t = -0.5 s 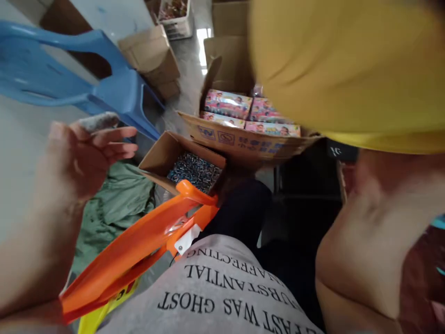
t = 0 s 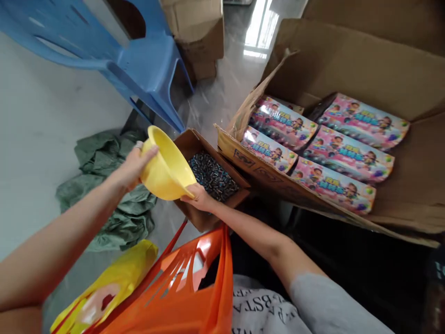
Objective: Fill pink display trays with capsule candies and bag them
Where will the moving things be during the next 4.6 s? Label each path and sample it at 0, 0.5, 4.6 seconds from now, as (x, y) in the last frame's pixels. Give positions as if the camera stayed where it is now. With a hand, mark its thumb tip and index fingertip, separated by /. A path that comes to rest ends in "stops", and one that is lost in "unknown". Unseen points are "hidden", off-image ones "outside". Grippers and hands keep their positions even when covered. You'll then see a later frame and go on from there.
yellow plastic basin: (167, 167) (200, 166) hidden
batch of clear capsule candies: (212, 176) (211, 196) hidden
left hand: (156, 145)/(158, 144) (198, 175)/(208, 171) outside
right hand: (182, 198)/(184, 197) (208, 182)/(213, 179) unknown

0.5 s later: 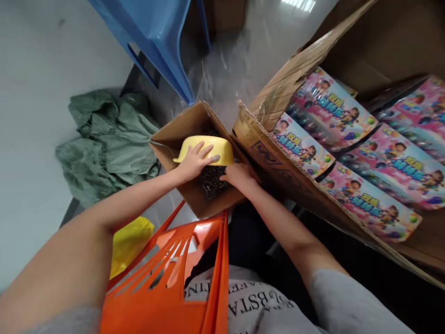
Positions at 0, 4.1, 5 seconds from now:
batch of clear capsule candies: (213, 181) hidden outside
left hand: (202, 161)/(215, 158) outside outside

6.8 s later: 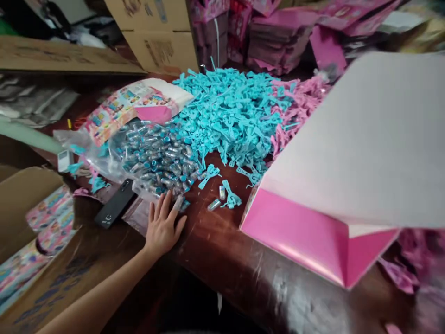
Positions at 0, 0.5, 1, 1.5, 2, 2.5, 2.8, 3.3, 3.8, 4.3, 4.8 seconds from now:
blue plastic toy handle: (230, 195) (230, 195) (230, 195) (238, 182) (241, 220) (219, 215) (197, 210) (204, 212) (227, 214) (291, 193) (265, 182)
clear capsule candy with blue cap: (214, 204) (214, 204) (214, 204) (230, 210) (257, 220) (223, 214) (203, 200) (213, 203) (242, 210) (317, 195) (270, 177)
clear capsule candy with blue cap: (222, 193) (222, 193) (222, 193) (222, 193) (222, 193) (222, 193) (217, 178) (216, 219) (247, 225) (319, 204) (276, 183)
left hand: (183, 218)/(182, 202) (185, 209)/(182, 196) (227, 182)/(240, 175) (231, 181)/(241, 178) (241, 217)/(233, 228) (215, 216)/(217, 218) (198, 213)/(197, 216) (208, 220)/(207, 219) (234, 223)/(230, 219) (259, 223)/(254, 204) (262, 226)/(271, 222)

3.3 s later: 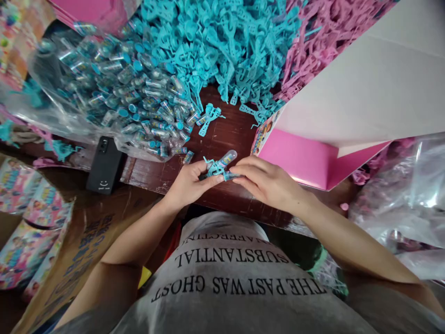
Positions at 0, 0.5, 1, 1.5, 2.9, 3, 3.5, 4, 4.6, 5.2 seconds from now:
blue plastic toy handle: (217, 169) (253, 168) (336, 136) (287, 126) (292, 122) stops
blue plastic toy handle: (209, 118) (209, 118) (209, 118) (209, 118) hidden hidden (217, 113) (228, 145) (214, 166) (186, 167)
clear capsule candy with blue cap: (229, 158) (272, 162) (372, 136) (294, 120) hidden hidden hidden hidden hidden hidden
clear capsule candy with blue cap: (234, 174) (272, 176) (365, 145) (299, 128) hidden hidden hidden hidden hidden hidden
clear capsule candy with blue cap: hidden hidden hidden hidden hidden hidden (235, 104) (254, 130) (221, 166) (190, 157)
left hand: (225, 177)/(221, 176) (257, 176)/(249, 172) (285, 173)/(275, 154) (272, 173)/(282, 169) (200, 63)/(195, 63) (190, 49)/(181, 53) (215, 117)/(209, 100) (232, 156)/(231, 147) (212, 170)/(215, 163) (185, 172)/(185, 182)
right hand: (235, 179)/(228, 174) (277, 186)/(277, 139) (325, 143)/(315, 130) (292, 126)/(290, 120) (201, 128)/(193, 115) (188, 123)/(180, 102) (233, 97)/(230, 100) (254, 142)/(244, 117) (222, 147)/(229, 176) (198, 138)/(194, 129)

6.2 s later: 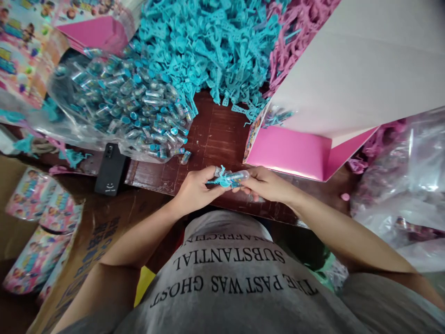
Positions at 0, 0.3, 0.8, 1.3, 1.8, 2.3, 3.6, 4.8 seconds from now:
blue plastic toy handle: (224, 179) (244, 175) (302, 133) (274, 125) (275, 122) hidden (276, 127) (276, 127)
blue plastic toy handle: hidden hidden hidden hidden hidden (185, 81) (154, 173) (227, 170)
clear capsule candy with blue cap: (240, 175) (253, 168) (318, 135) (279, 120) (273, 125) hidden hidden hidden
clear capsule candy with blue cap: (240, 188) (265, 172) (313, 142) hidden hidden hidden hidden hidden
clear capsule candy with blue cap: hidden hidden hidden hidden hidden hidden (175, 151) (241, 162)
left hand: (228, 185)/(223, 182) (248, 189)/(247, 177) (258, 170)/(254, 151) (258, 168)/(265, 165) (238, 89)/(243, 83) (191, 91)/(184, 91) (154, 173)/(162, 176) (237, 178)/(234, 173)
right hand: (233, 176)/(240, 193) (261, 199)/(246, 175) (294, 140)/(285, 127) (276, 126)/(280, 119) (277, 127)/(278, 130) (237, 151)/(230, 129) (175, 155)/(172, 149) (247, 175)/(242, 176)

